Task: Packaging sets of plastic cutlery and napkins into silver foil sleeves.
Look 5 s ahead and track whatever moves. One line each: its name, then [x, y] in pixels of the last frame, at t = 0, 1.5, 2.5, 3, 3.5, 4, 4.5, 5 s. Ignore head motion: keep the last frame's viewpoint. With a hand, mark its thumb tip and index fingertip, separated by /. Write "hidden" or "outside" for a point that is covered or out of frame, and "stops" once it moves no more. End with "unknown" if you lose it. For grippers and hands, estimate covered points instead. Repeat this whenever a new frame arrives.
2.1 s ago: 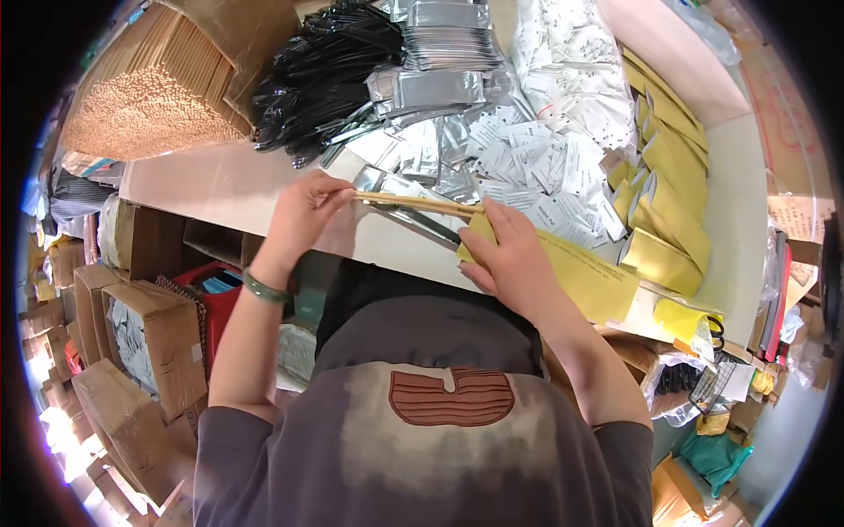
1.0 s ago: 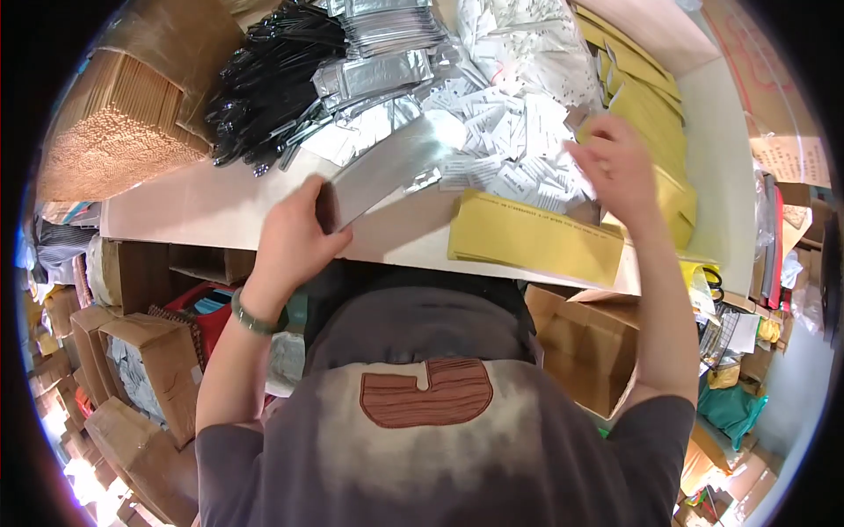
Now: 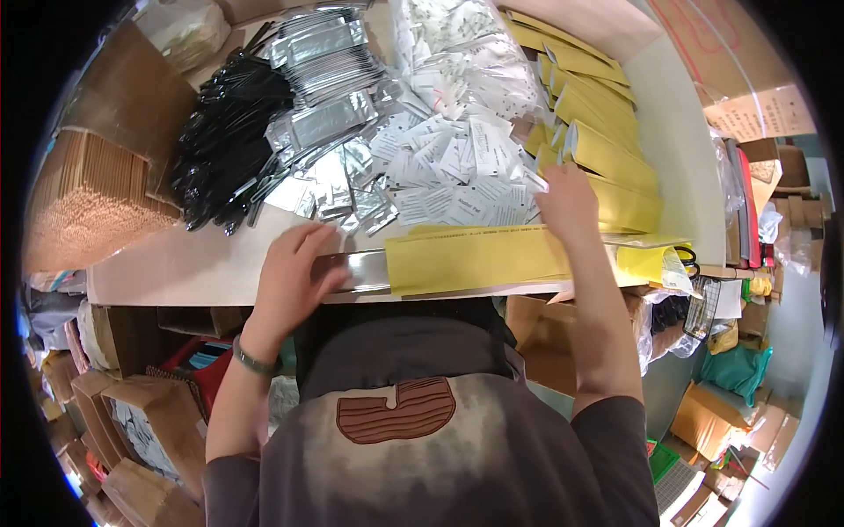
long metal loading tray: [367, 271] [328, 277] [328, 277] [328, 277] [328, 277] [328, 277] [352, 264] [481, 317]
yellow foil-lined sleeve: [480, 261] [480, 261] [493, 257] [508, 249] [505, 248] [496, 252] [488, 245] hidden
black plastic spoon: hidden hidden [235, 264] [328, 278] [328, 278] [328, 278] hidden hidden
silver wipe packet with white sachet: hidden [305, 137] [336, 271] [336, 271] [336, 271] [336, 271] hidden hidden
left hand: [350, 272]/[343, 226] [268, 219]/[262, 214] [217, 292]/[217, 279] [101, 146]/[101, 148] [67, 261]/[70, 244] [303, 272]/[300, 261] [345, 289]/[347, 231] [418, 344]/[443, 300]
right hand: [527, 196]/[533, 187] [335, 140]/[336, 135] [397, 300]/[386, 258] [403, 282]/[378, 269] [406, 287]/[381, 272] [399, 291]/[373, 270] [391, 279]/[369, 263] [440, 288]/[432, 257]

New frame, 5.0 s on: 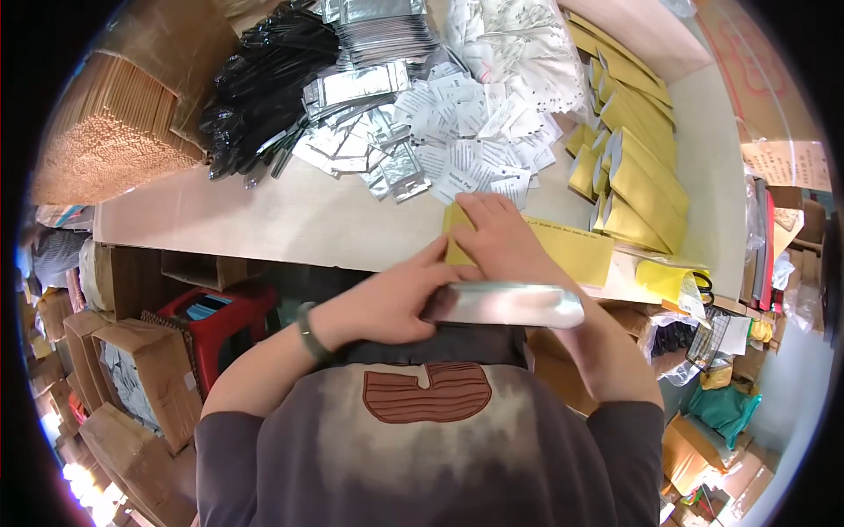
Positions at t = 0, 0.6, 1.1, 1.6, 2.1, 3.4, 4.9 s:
long metal loading tray: [501, 304] [378, 242] [377, 236] [357, 236] [357, 236] [357, 236] [354, 226]
yellow foil-lined sleeve: [543, 248] [499, 243] [499, 243] [499, 243] [499, 243] [521, 250] [531, 245]
left hand: [432, 322]/[464, 281] [361, 266]/[365, 212] [363, 256]/[357, 214] [308, 175]/[303, 145] [270, 152]/[264, 145] [149, 98]/[151, 102] [431, 264]/[413, 213]
right hand: [462, 269]/[460, 236] [432, 188]/[434, 176] [470, 188]/[472, 187] [467, 192]/[476, 193] [415, 114]/[413, 102] [412, 260]/[389, 241] [439, 262]/[437, 227]

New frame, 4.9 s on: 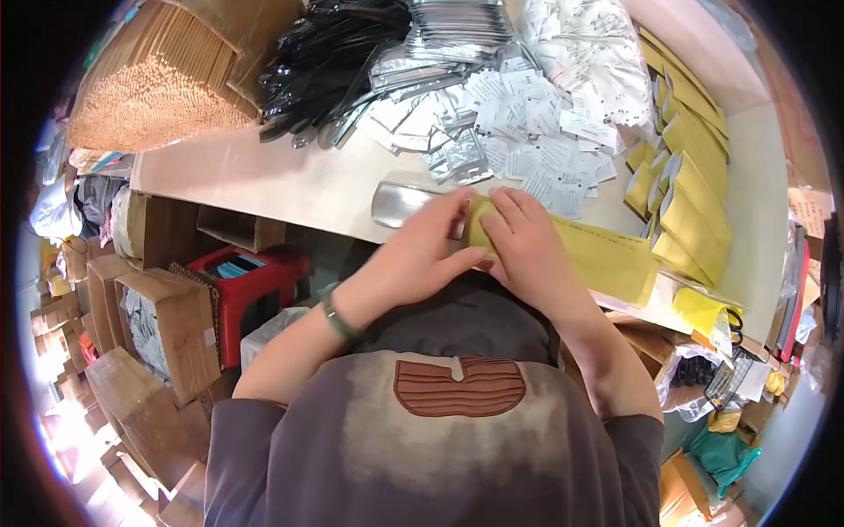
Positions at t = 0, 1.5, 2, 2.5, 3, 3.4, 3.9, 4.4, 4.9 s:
long metal loading tray: [406, 206] [428, 224] [396, 221] stops
yellow foil-lined sleeve: hidden [545, 248] [545, 248] [545, 248] [545, 248] [545, 248] [563, 240] [570, 232] [583, 245]
black plastic spoon: hidden hidden hidden hidden [367, 115] [312, 154] [348, 180] [395, 215] [395, 215]
silver wipe packet with white sachet: hidden hidden hidden [441, 83] [452, 60] [464, 26] [406, 214] stops
left hand: [478, 255]/[466, 202] [407, 229]/[412, 176] [328, 151]/[324, 132] [356, 132]/[351, 100] [357, 140]/[356, 123] [308, 183]/[305, 168] [343, 218]/[355, 196] [168, 29]/[176, 34] [146, 50]/[151, 54]
right hand: [484, 255]/[488, 220] [595, 138]/[600, 127] [525, 166]/[530, 156] [456, 92]/[457, 92] [479, 58]/[475, 50] [495, 36]/[502, 38] [460, 221]/[459, 182] [445, 250]/[433, 213] [477, 257]/[450, 237]

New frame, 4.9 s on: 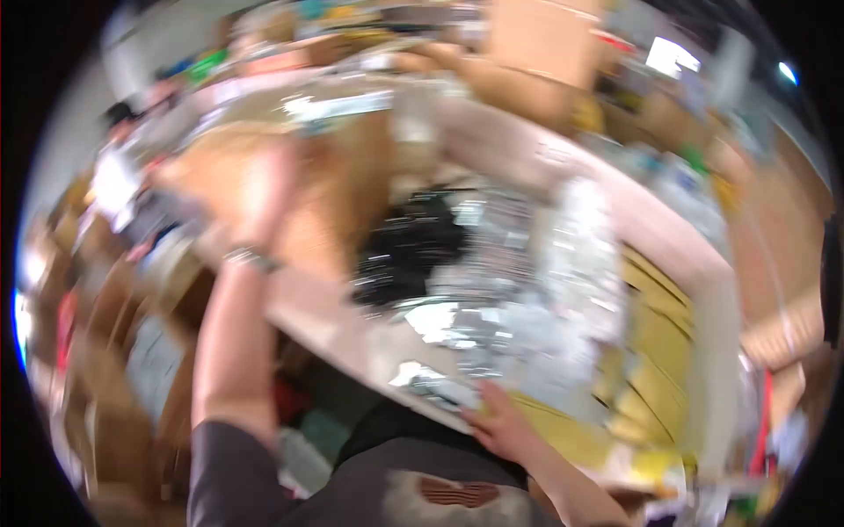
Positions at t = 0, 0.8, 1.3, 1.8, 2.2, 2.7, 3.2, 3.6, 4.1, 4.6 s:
long metal loading tray: [435, 387] [435, 387] [454, 383] [544, 457] [485, 375] [540, 438] [470, 375] [444, 407] [456, 393] [443, 384]
yellow foil-lined sleeve: hidden hidden hidden [566, 431] [547, 444] [553, 425] [546, 440] [549, 437] [529, 436] [529, 436]
left hand: [299, 157]/[298, 163] [402, 367]/[399, 358] [448, 395]/[459, 345] [484, 458]/[498, 439] [446, 414]/[440, 396] [484, 458]/[492, 435] [426, 408]/[423, 386] [386, 424]/[409, 389] [418, 384]/[429, 348] [444, 331]/[457, 314]
right hand: [475, 431]/[459, 412] [466, 424]/[458, 402] [478, 418]/[483, 395] [502, 430]/[503, 407] [482, 421]/[498, 412] [502, 392]/[514, 388] [474, 412]/[494, 423] [481, 415]/[489, 419] [576, 351]/[581, 351] [535, 338]/[538, 334]

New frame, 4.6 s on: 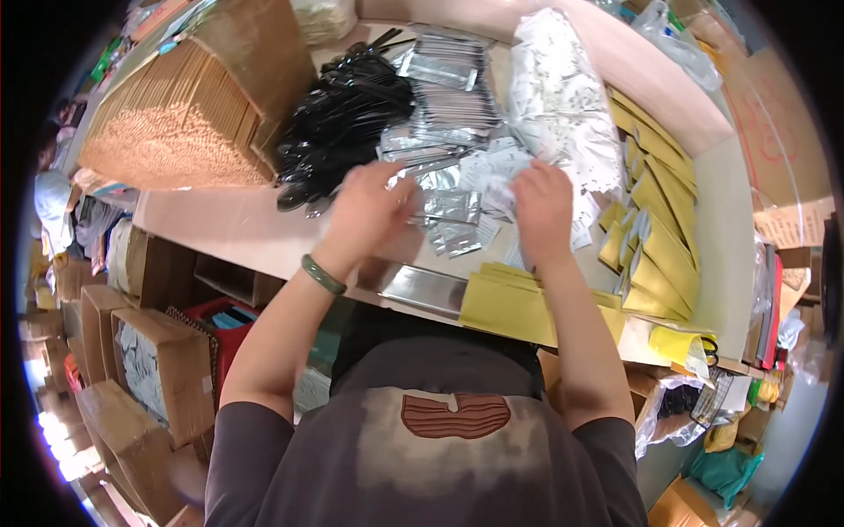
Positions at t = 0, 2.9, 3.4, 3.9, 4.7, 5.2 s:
long metal loading tray: [413, 286] [413, 286] [413, 264] [457, 256] [527, 297] [434, 275]
yellow foil-lined sleeve: [530, 314] [549, 295] [559, 309] hidden hidden hidden
left hand: [401, 207]/[410, 183] [310, 259]/[315, 257] [456, 315]/[450, 256] [416, 315]/[408, 273] [457, 337]/[457, 309] [391, 313]/[386, 263]
right hand: [515, 194]/[518, 188] [471, 308]/[448, 293] [464, 310]/[468, 284] [643, 281]/[663, 223] [494, 305]/[515, 281] [476, 283]/[492, 288]

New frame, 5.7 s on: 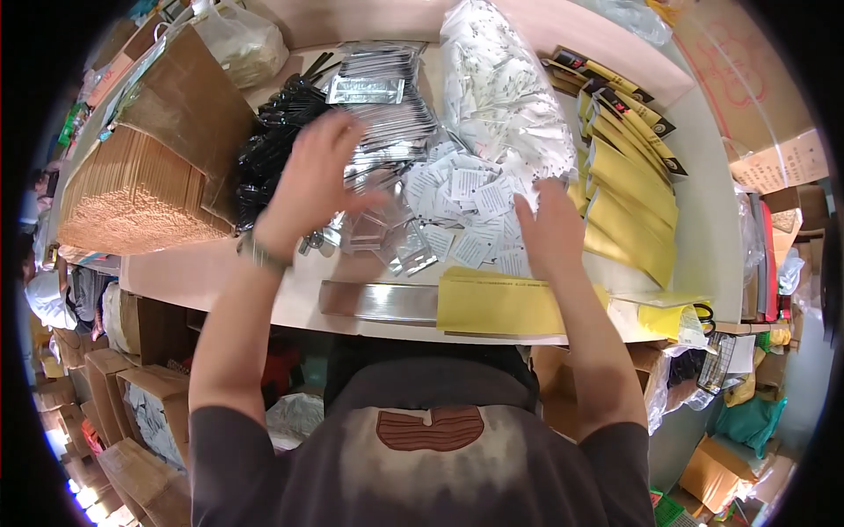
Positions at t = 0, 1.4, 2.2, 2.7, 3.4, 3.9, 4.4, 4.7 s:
black plastic spoon: hidden hidden [300, 247] [380, 268] [333, 204] [347, 203] [359, 198] [368, 192]
silver wipe packet: hidden [359, 208] [380, 298] [397, 298] stops
small white sachets: hidden hidden [408, 291] [394, 308] [432, 198] [397, 237] [394, 243] [398, 237]
left hand: [377, 195]/[368, 126] [306, 218]/[297, 193] [298, 269]/[298, 262] [369, 297]/[359, 294] [337, 246]/[326, 254] [368, 256]/[356, 253] [384, 248]/[370, 247] [389, 237]/[374, 248]
right hand: [511, 206]/[528, 198] [387, 227]/[395, 221] [410, 313]/[414, 311] [419, 308]/[423, 302] [448, 211]/[455, 211] [417, 238]/[421, 236] [409, 256]/[411, 228] [410, 255]/[414, 225]

